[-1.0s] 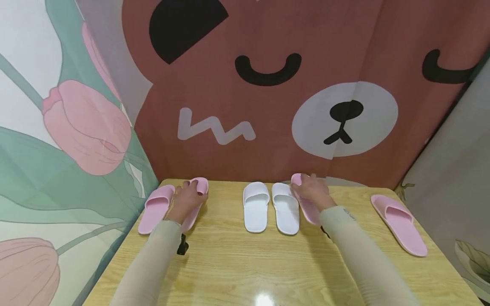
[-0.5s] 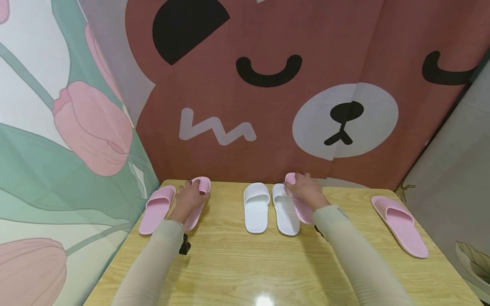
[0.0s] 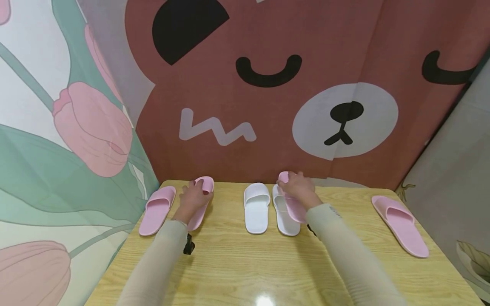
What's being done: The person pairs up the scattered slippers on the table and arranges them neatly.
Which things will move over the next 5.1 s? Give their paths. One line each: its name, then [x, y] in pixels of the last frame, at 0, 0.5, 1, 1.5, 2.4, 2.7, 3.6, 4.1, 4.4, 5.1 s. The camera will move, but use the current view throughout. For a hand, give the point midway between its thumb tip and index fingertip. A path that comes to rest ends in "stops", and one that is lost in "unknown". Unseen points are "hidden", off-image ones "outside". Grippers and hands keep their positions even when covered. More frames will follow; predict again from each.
pink slipper: [293, 198] [284, 196] [277, 196] [268, 196] [253, 197] [249, 197] [235, 199] [231, 201] [229, 204] [229, 206]
right hand: [287, 179] [278, 177] [271, 177] [263, 177] [248, 177] [243, 177] [231, 179] [226, 183] [224, 185] [224, 189]

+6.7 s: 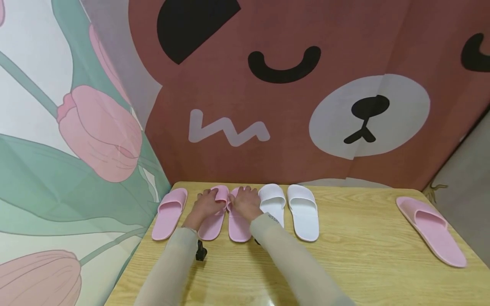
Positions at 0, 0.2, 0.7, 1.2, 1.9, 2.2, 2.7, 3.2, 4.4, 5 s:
left hand: [223, 196] [223, 194] [214, 193] [203, 194] [192, 195] [190, 196] [187, 198] [183, 199] stops
right hand: [238, 194] [240, 194] [246, 191] [253, 191] [265, 189] [270, 189] [281, 188] [293, 189] [314, 187] [324, 187]

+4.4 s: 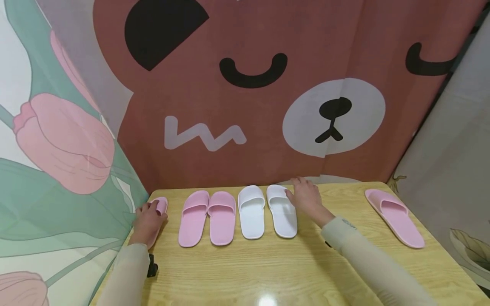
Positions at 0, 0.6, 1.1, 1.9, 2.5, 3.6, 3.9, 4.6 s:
right hand: [291, 185] [299, 185] [304, 185] [316, 188] [326, 189] [343, 193] [349, 193] [359, 194]

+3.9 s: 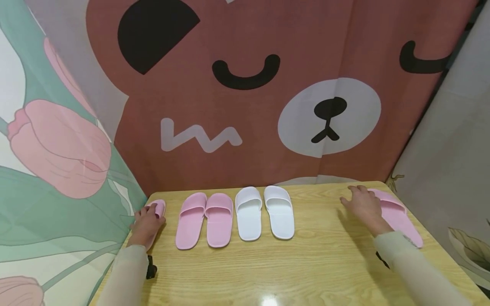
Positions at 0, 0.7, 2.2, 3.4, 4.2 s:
right hand: [346, 193] [356, 194] [376, 195] stops

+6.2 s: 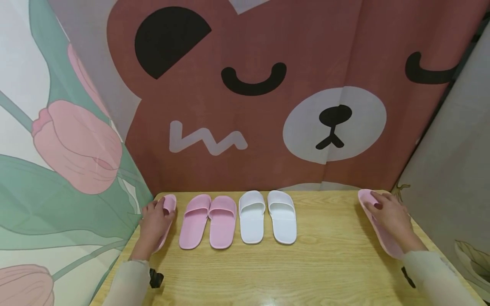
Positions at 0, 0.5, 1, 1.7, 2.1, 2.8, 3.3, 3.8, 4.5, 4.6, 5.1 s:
pink slipper: [160, 224] [162, 223] [165, 223] [169, 223] [171, 224] [176, 225] [179, 225] [182, 226] [187, 226] [188, 226] [191, 226]
pink slipper: [382, 224] [377, 224] [372, 224] [368, 224] [366, 226] [360, 226] [357, 227] [354, 226] [350, 226] [349, 226] [344, 226]
left hand: [169, 205] [171, 204] [176, 203] [180, 203] [182, 204] [187, 206] [190, 205] [193, 206] [198, 205] [199, 206] [202, 206]
right hand: [371, 196] [365, 196] [361, 196] [357, 196] [357, 197] [350, 198] [348, 199] unknown

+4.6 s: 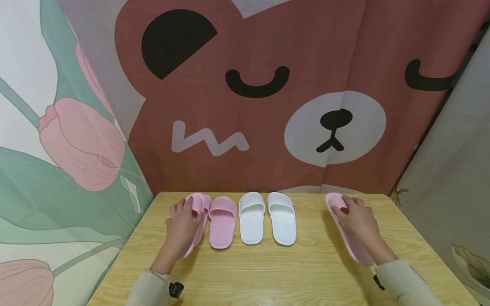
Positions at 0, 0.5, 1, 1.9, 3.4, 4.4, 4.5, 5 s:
pink slipper: [188, 225] [192, 226] [196, 225] [205, 225] [219, 224] [229, 223] [230, 223] [237, 224]
pink slipper: [348, 228] [344, 228] [340, 227] [334, 227] [324, 226] [318, 224] stops
left hand: [200, 205] [203, 205] [207, 205] [215, 205] [229, 204] [238, 203] [239, 203] [247, 203]
right hand: [340, 202] [335, 201] [331, 201] [326, 201] [316, 200] [311, 198] stops

